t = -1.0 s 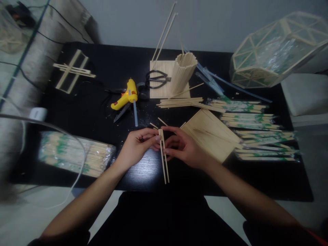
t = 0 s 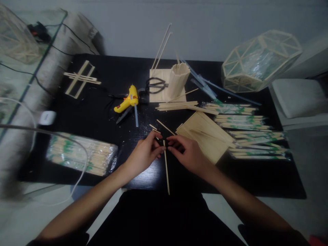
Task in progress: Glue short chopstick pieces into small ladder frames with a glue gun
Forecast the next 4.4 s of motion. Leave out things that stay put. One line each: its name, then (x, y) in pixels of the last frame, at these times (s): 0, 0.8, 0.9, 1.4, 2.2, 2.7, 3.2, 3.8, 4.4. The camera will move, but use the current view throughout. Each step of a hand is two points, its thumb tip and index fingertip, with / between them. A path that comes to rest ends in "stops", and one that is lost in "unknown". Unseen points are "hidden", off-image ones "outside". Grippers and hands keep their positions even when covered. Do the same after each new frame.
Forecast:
left hand: (165, 148)/(162, 140) (159, 156)/(161, 145) (160, 156)/(162, 144) (160, 156)/(162, 144) (164, 162)/(164, 145) (161, 159)/(163, 148) (160, 157)/(163, 148) stops
right hand: (169, 147)/(166, 141) (168, 150)/(160, 147) (168, 151)/(159, 147) (168, 151)/(160, 148) (170, 150)/(160, 149) (169, 149)/(161, 148) stops

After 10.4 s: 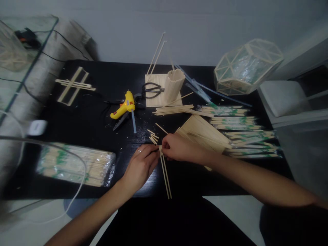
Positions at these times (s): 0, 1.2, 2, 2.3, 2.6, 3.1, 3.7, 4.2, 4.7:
right hand: (165, 151)/(163, 154) (165, 151)/(163, 154) (165, 151)/(163, 155) (165, 151)/(163, 154) (165, 152)/(163, 155) (164, 151)/(163, 154) (164, 151)/(164, 155) (169, 156)/(163, 151) (168, 168)/(162, 173)

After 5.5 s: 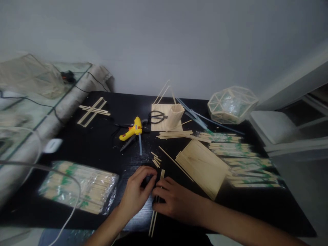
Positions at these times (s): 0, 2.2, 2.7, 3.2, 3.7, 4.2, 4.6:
two-rail chopstick ladder frame: (156, 203) (147, 245) (147, 245) (147, 245) (147, 245) (155, 222) (157, 205)

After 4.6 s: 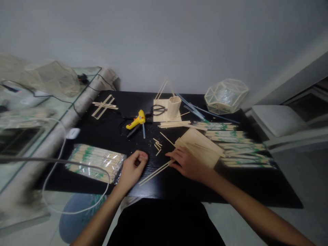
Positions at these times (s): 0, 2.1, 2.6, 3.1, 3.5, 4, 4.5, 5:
two-rail chopstick ladder frame: (157, 172) (161, 158) stops
yellow hot glue gun: (138, 120) (138, 120) (138, 120) (139, 119) (140, 119) (134, 115) (138, 118) (141, 124)
short chopstick piece: hidden hidden hidden hidden hidden (159, 152) (176, 133) (175, 135)
right hand: (170, 164)/(165, 156) (165, 145)/(163, 146) (167, 146)/(164, 147) (165, 150)/(158, 151) (162, 150)/(159, 152) (162, 149)/(161, 154) (178, 135)/(173, 130) (174, 136)/(175, 133)

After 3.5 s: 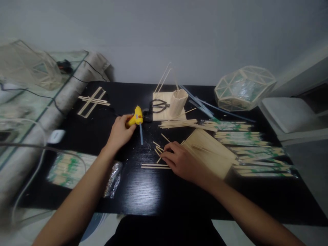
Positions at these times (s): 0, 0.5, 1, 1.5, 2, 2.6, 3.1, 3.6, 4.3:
yellow hot glue gun: (136, 117) (129, 114) (134, 118) (137, 126) (143, 132) (145, 136) (146, 139) stops
short chopstick piece: hidden (160, 159) (181, 136) (180, 140) (177, 141) (175, 143) (172, 146) stops
left hand: (134, 125)/(134, 117) (134, 119)/(132, 119) (138, 122)/(137, 127) (141, 131)/(141, 135) (147, 137)/(146, 138) (149, 142)/(148, 142) (149, 144)/(148, 145) stops
right hand: (163, 157)/(160, 159) (164, 156)/(163, 160) (183, 139)/(177, 132) (179, 141)/(180, 135) (175, 147)/(177, 137) (174, 151)/(173, 138) (172, 154)/(170, 140) (171, 155)/(169, 141) (171, 156)/(168, 142)

